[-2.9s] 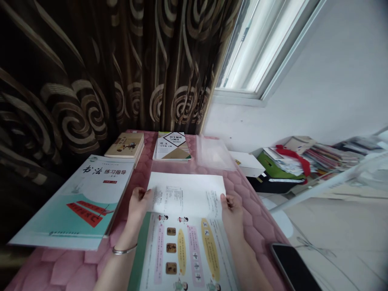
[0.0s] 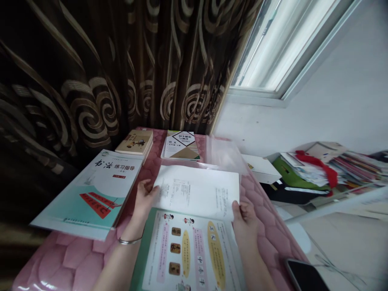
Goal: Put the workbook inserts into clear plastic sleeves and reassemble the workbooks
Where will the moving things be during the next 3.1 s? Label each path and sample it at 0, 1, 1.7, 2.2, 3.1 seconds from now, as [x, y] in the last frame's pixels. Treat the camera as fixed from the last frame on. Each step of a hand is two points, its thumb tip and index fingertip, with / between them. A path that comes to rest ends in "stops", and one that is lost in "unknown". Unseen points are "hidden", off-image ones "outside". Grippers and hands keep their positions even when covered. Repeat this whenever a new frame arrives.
left hand: [159, 185]/[152, 181] [159, 186]/[156, 185] [155, 186]/[150, 188] [159, 185]/[156, 188] [159, 184]/[155, 181]

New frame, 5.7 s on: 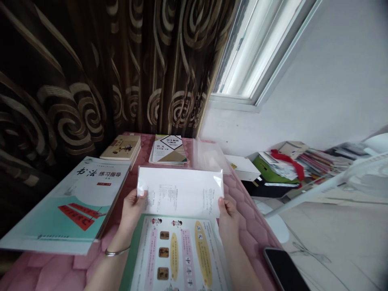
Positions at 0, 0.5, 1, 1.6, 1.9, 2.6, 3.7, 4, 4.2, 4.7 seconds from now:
left hand: [147, 192]/[147, 193] [147, 191]/[147, 194] [147, 192]/[147, 195] [146, 190]/[143, 198] [147, 190]/[145, 192] [147, 195]/[144, 188] [163, 202]/[161, 189] [151, 197]/[152, 186] [176, 188]/[175, 178] [170, 181]/[163, 171]

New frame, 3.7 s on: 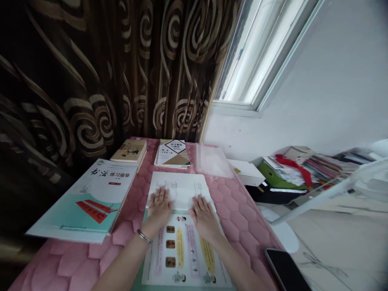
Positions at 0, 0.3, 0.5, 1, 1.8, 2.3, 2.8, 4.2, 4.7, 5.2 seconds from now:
left hand: [169, 202]/[167, 190] [158, 197]/[158, 187] [181, 189]/[180, 180] [175, 182]/[168, 173] [161, 181]/[157, 174] [154, 197]/[153, 188] [154, 198]/[153, 189] [202, 199]/[199, 189] [211, 200]/[207, 189] [211, 200]/[207, 190]

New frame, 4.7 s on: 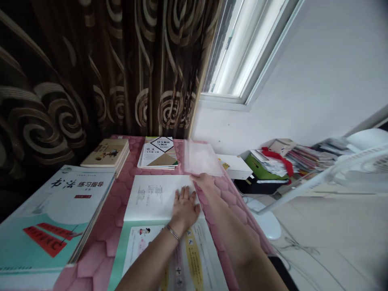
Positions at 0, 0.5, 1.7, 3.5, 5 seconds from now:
teal and white calligraphy workbook with clear plastic sleeve: [165, 225] [165, 225] [166, 224] [167, 227] [181, 231]
left hand: [199, 204]/[195, 192] [199, 205]/[194, 192] [148, 183]/[149, 177] [100, 248]/[99, 253] unknown
right hand: [192, 177]/[199, 180] [192, 176]/[198, 176] [222, 256]/[219, 251] [205, 187]/[205, 180] [169, 216]/[163, 199]

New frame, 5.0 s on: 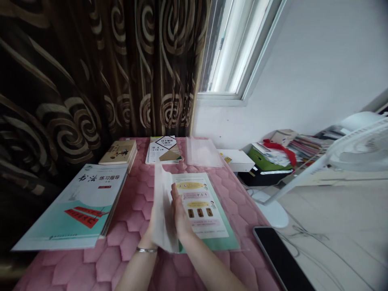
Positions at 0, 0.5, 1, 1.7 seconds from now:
teal and white calligraphy workbook with clear plastic sleeve: [187, 209] [201, 207] [198, 207] [188, 207]

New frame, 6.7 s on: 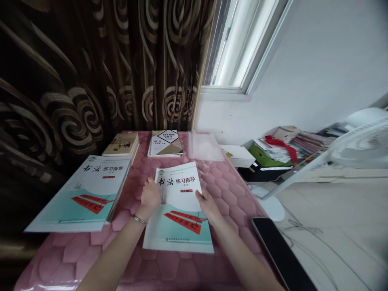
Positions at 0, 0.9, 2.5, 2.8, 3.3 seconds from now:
left hand: [154, 185]/[153, 178] [152, 189]/[155, 175] [175, 199]/[173, 187] [160, 195]/[156, 184] [157, 194]/[153, 183]
right hand: [194, 189]/[191, 190] [201, 188]/[197, 191] [188, 187]/[186, 189] [191, 189]/[188, 189] [195, 208]/[191, 199]

